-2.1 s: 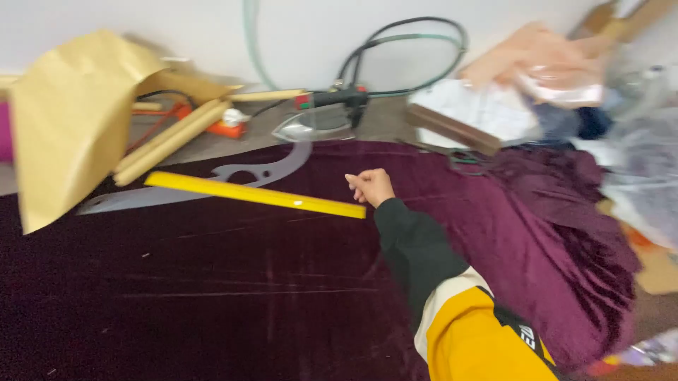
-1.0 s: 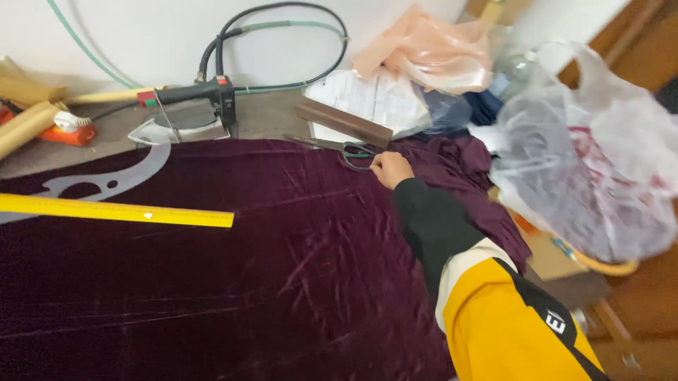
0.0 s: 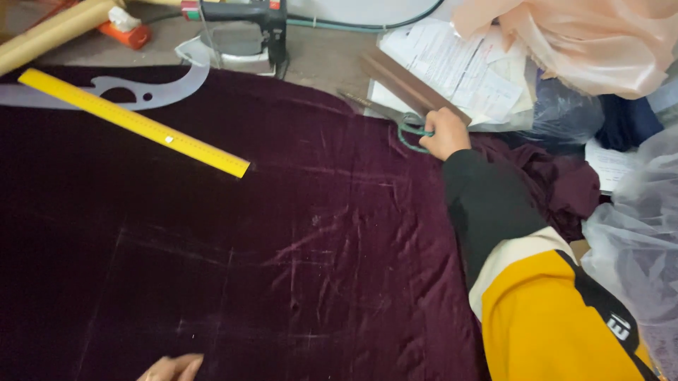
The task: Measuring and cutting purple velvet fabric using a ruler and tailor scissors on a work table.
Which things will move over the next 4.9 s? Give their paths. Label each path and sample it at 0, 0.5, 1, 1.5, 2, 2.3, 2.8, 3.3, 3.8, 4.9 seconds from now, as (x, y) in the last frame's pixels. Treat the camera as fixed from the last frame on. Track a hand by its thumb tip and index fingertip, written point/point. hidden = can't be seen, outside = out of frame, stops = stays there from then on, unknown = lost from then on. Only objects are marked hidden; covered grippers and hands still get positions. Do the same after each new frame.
green-handled tailor scissors: (394, 114) (465, 115) (354, 324) outside (309, 343) (211, 301) (181, 292) (241, 332) (294, 353) (249, 331)
right hand: (427, 139)/(433, 134) (471, 154)/(489, 147) (342, 347)/(357, 340) outside (313, 361)/(320, 365) (219, 313)/(227, 321) (192, 312)/(199, 315) (239, 346)/(251, 352) (280, 363)/(288, 375) (256, 345)/(263, 361)

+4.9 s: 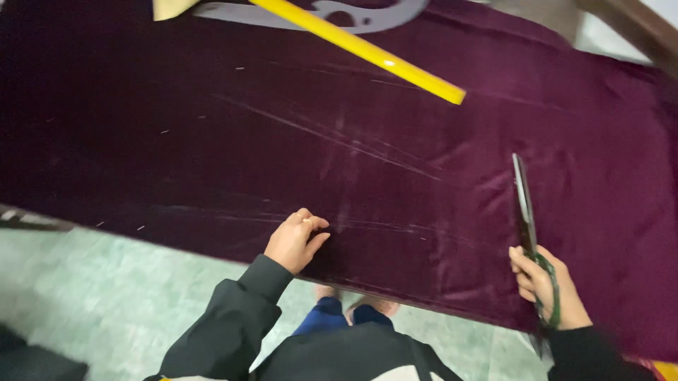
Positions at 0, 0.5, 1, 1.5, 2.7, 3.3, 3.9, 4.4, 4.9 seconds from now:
green-handled tailor scissors: (528, 233) (428, 204) (397, 213) (449, 268) (391, 321) (312, 368) (295, 375) (297, 376) (283, 370)
left hand: (326, 234)/(326, 225) (236, 241)/(235, 227) (227, 239)/(227, 225) (263, 249)/(265, 234) (279, 252)/(285, 240) (297, 221)/(313, 203) (304, 264)/(331, 241) (290, 220)/(309, 199) (273, 235)/(291, 230)
right hand: (509, 251)/(517, 264) (414, 222)/(420, 225) (382, 227)/(391, 239) (430, 275)/(435, 293) (379, 328)/(379, 347) (314, 380)/(293, 373) outside/(275, 380) outside/(280, 378) (282, 374)/(265, 370)

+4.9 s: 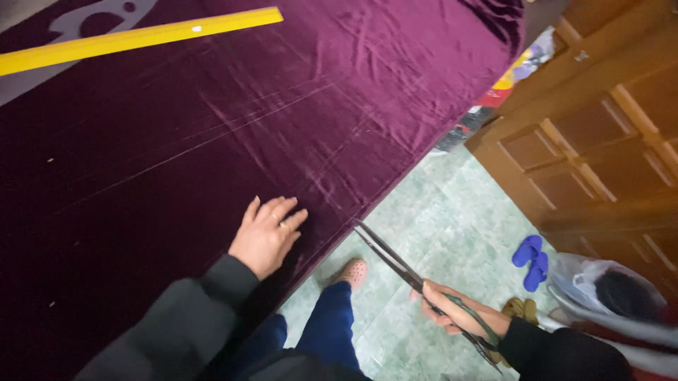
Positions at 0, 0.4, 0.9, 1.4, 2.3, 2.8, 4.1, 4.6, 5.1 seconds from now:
green-handled tailor scissors: (418, 284) (408, 298) (427, 317) outside outside outside (290, 371) (291, 371) outside
left hand: (297, 234)/(305, 213) (156, 205)/(152, 178) outside outside outside/(133, 360) (159, 358)/(165, 337) (186, 371)/(181, 339) stops
right hand: (424, 283)/(408, 302) (415, 296)/(397, 317) (444, 331)/(410, 335) outside outside outside outside/(291, 372) outside/(308, 366) outside

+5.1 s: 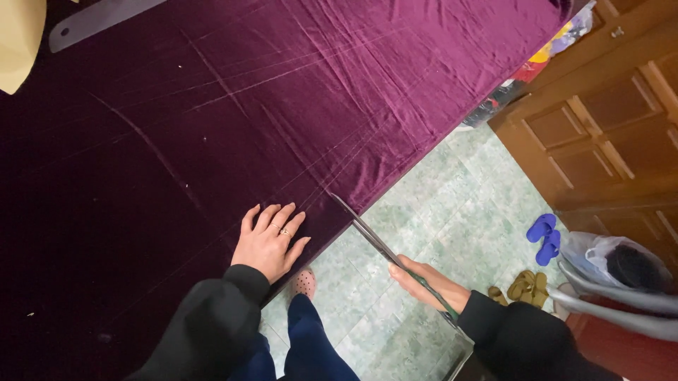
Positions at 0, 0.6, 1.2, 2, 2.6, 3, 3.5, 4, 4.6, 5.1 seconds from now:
green-handled tailor scissors: (390, 256) (384, 272) outside outside outside outside outside outside outside outside
left hand: (308, 237)/(302, 213) (300, 244)/(299, 214) outside outside outside outside outside outside outside outside
right hand: (388, 268)/(394, 278) (391, 286)/(378, 298) outside outside outside outside outside outside outside outside

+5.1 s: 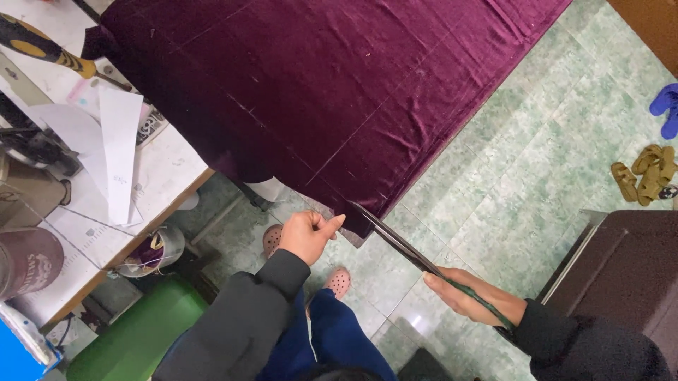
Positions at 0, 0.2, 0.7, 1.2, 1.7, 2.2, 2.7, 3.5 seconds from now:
green-handled tailor scissors: (422, 261) (423, 264) (423, 264) (422, 265) (418, 262) (418, 260) (406, 249) (450, 214)
left hand: (342, 217)/(322, 243) (342, 219)/(324, 245) (341, 222)/(331, 244) (327, 241)/(335, 214) (327, 242)/(337, 214) (326, 240)/(335, 213) (313, 241)/(334, 212) (330, 228)/(336, 204)
right hand: (424, 280)/(429, 300) (428, 287)/(406, 286) (416, 277)/(430, 302) (423, 284)/(411, 290) (416, 280)/(409, 263) (413, 280)/(433, 293) (396, 263)/(412, 281) (457, 257)/(456, 232)

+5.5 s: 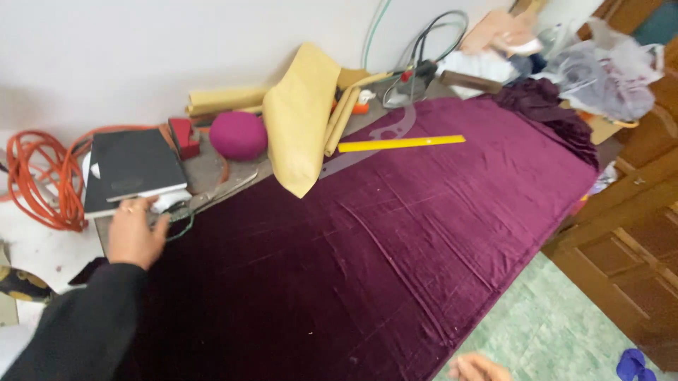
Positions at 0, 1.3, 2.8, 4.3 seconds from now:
yellow straight ruler: (403, 143) (403, 143) (461, 192) outside
small white tailor's chalk: (428, 142) (430, 138) hidden outside
left hand: (165, 216)/(154, 201) (373, 166)/(369, 164) (372, 211)/(358, 215) outside

